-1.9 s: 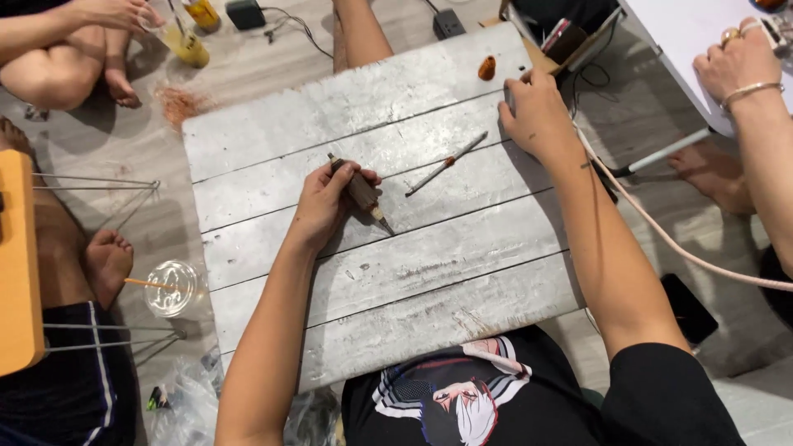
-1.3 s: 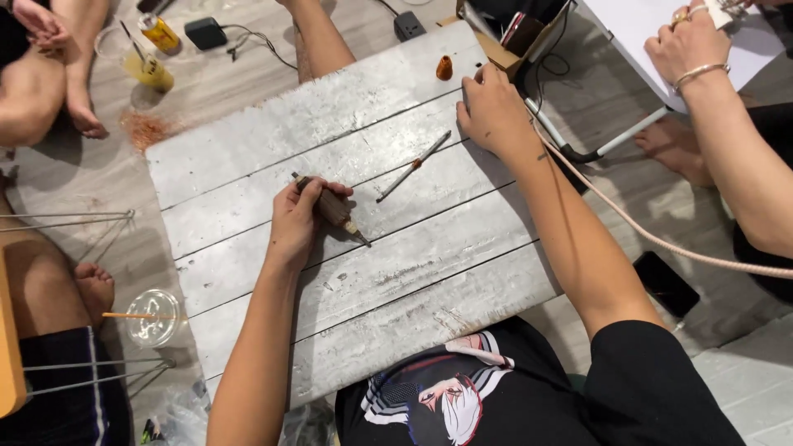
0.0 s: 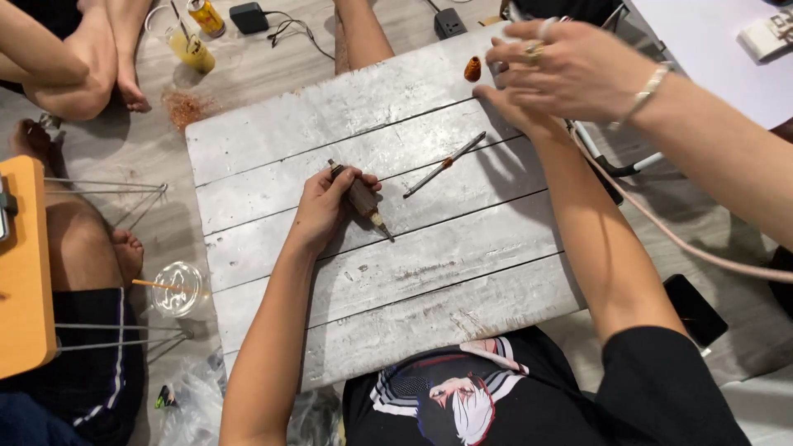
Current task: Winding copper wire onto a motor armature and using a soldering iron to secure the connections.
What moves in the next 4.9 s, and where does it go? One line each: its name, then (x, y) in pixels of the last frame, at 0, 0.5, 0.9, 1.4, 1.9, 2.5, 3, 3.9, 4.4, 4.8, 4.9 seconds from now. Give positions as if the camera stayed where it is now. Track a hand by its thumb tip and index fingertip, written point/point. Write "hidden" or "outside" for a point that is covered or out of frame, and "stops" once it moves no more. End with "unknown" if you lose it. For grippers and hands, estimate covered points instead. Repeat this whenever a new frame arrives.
motor armature with copper windings: (362, 197) (345, 176) (329, 165) (378, 115) (418, 114) (391, 107) (401, 126) (363, 145) (359, 165) (354, 176) (354, 174)
left hand: (352, 171)/(365, 178) (329, 154)/(339, 155) (293, 150)/(311, 145) (335, 112)/(352, 101) (384, 101)/(394, 95) (355, 101)/(369, 92) (367, 110)/(375, 107) (348, 138)/(345, 127) (345, 177)/(339, 163) (362, 192)/(350, 170) (360, 187)/(351, 169)
right hand: (534, 75)/(509, 85) (433, 175)/(429, 159) (395, 188)/(384, 162) (440, 132)/(451, 105) (447, 124)/(454, 103) (483, 99)/(489, 86) (440, 144)/(444, 112) (372, 159)/(361, 126) (370, 163)/(358, 146) (362, 171)/(355, 158) (362, 171)/(355, 157)

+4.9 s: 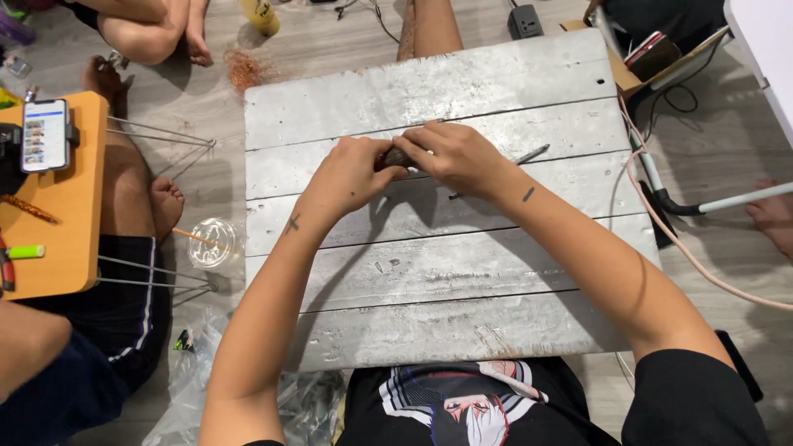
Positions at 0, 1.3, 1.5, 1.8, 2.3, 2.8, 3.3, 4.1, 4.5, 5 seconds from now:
motor armature with copper windings: (396, 156) (381, 156) (381, 156) (381, 156) (381, 156) (371, 161) (356, 187) (342, 174) (335, 177) (308, 187)
thin copper wire strand: hidden hidden hidden hidden (288, 141) (285, 135) (300, 126) (324, 113) (321, 108) (330, 139)
left hand: (402, 171)/(395, 150) (325, 181)/(317, 113) (273, 163)/(264, 106) (242, 155)/(239, 125) (318, 191)/(320, 196) (352, 196)/(357, 194) (341, 179)/(340, 175) (345, 174)/(343, 155) (341, 184)/(337, 159) (317, 184)/(314, 183)
right hand: (405, 154)/(401, 139) (489, 141)/(489, 125) (490, 138)/(490, 124) (489, 137)/(488, 124) (442, 150)/(437, 130) (376, 177)/(380, 156) (350, 191)/(351, 150) (347, 190)/(384, 134) (357, 197)/(394, 115) (308, 173)/(280, 153)

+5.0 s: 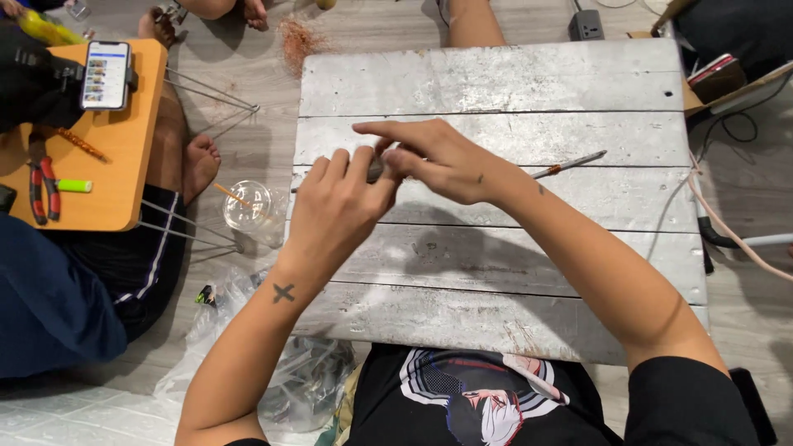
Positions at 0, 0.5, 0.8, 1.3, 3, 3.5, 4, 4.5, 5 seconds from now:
motor armature with copper windings: (374, 167) (350, 156) (347, 137) (354, 121) (186, 83) (182, 58) (358, 106) (426, 168) (436, 192)
thin copper wire strand: (400, 122) (408, 158) (427, 148) hidden hidden hidden hidden hidden hidden
left hand: (387, 165)/(382, 163) (360, 152)/(367, 128) (363, 139)/(361, 112) (364, 123)/(356, 89) (155, 56)/(172, 48) (165, 30)/(173, 22) (371, 113)/(376, 93) (447, 174)/(447, 140) (455, 208)/(443, 173)
right hand: (390, 152)/(359, 128) (424, 162)/(424, 164) (449, 150)/(444, 160) (496, 119)/(493, 126) (785, 374)/(771, 378) unknown

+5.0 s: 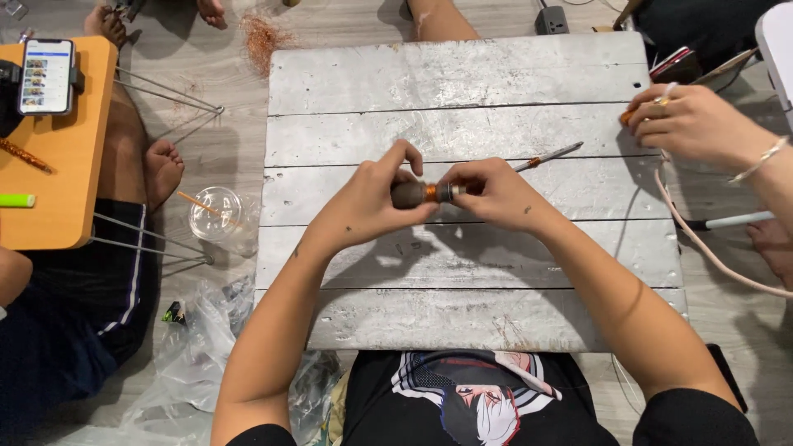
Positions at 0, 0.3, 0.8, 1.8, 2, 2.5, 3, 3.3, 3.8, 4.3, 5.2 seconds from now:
motor armature with copper windings: (411, 195) (423, 207) (397, 188) (409, 204) (387, 180) (418, 214) (398, 184) (415, 225) (403, 174) (405, 170) (412, 179)
thin copper wire strand: hidden hidden hidden hidden (421, 205) (424, 198) (427, 192) (427, 189) (428, 182) (435, 178) hidden
left hand: (431, 209)/(418, 175) (437, 221)/(422, 193) (415, 206)/(405, 179) (426, 228)/(411, 197) (406, 203)/(391, 172) (431, 236)/(422, 206) (411, 206)/(402, 174) (425, 247)/(420, 214) (424, 188)/(404, 160) (428, 180)/(406, 156) (434, 195)/(415, 170)
right hand: (448, 192)/(443, 194) (445, 195)/(444, 191) (437, 198)/(431, 197) (436, 202)/(432, 200) (431, 209)/(426, 209) (445, 200)/(441, 197) (437, 193)/(433, 194) (443, 194)/(443, 191) (437, 184)/(436, 179) (442, 177)/(437, 177) (445, 189)/(443, 188)

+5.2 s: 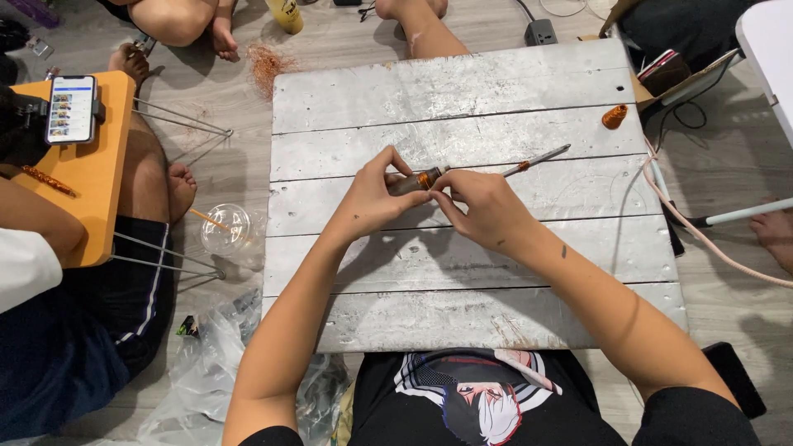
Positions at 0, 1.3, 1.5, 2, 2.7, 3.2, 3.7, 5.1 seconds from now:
motor armature with copper windings: (408, 185) (414, 220) (417, 219) (405, 180) (395, 172) (406, 190) (410, 217) (405, 189)
left hand: (429, 199)/(411, 177) (426, 236)/(421, 207) (428, 238)/(421, 210) (427, 193)/(408, 169) (417, 182)/(397, 160) (423, 204)/(410, 175) (425, 236)/(418, 206) (419, 199)/(410, 183)

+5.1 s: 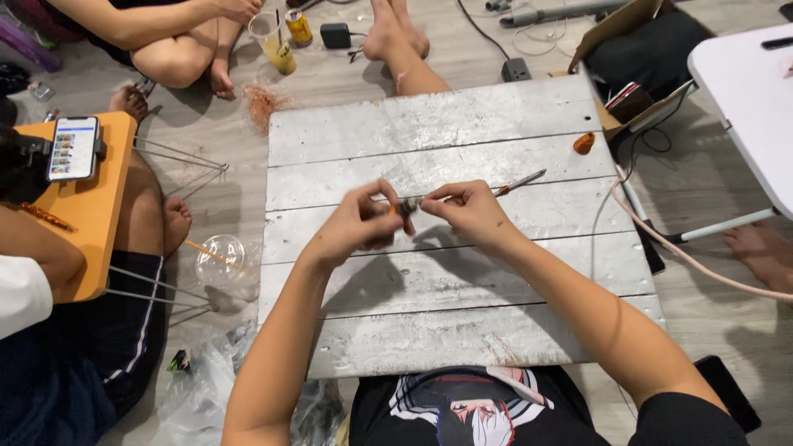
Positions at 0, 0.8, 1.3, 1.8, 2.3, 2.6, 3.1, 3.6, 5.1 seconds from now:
motor armature with copper windings: (392, 212) (396, 205) (371, 193) (346, 181) (299, 168) (294, 167) (294, 168) (283, 167) (263, 163)
left hand: (405, 221)/(397, 206) (415, 207)/(414, 207) (374, 176)/(383, 176) (341, 160)/(352, 159) (288, 149)/(299, 147) (284, 148)/(295, 146) (284, 149)/(295, 147) (266, 148)/(281, 145) (245, 145)/(258, 145)
right hand: (425, 205)/(424, 204) (433, 220)/(421, 211) (439, 214)/(433, 199) (457, 202)/(444, 190) (454, 207)/(445, 204) (471, 212)/(457, 208) (463, 223)/(448, 226) (464, 198)/(449, 189) (495, 149)/(485, 150)

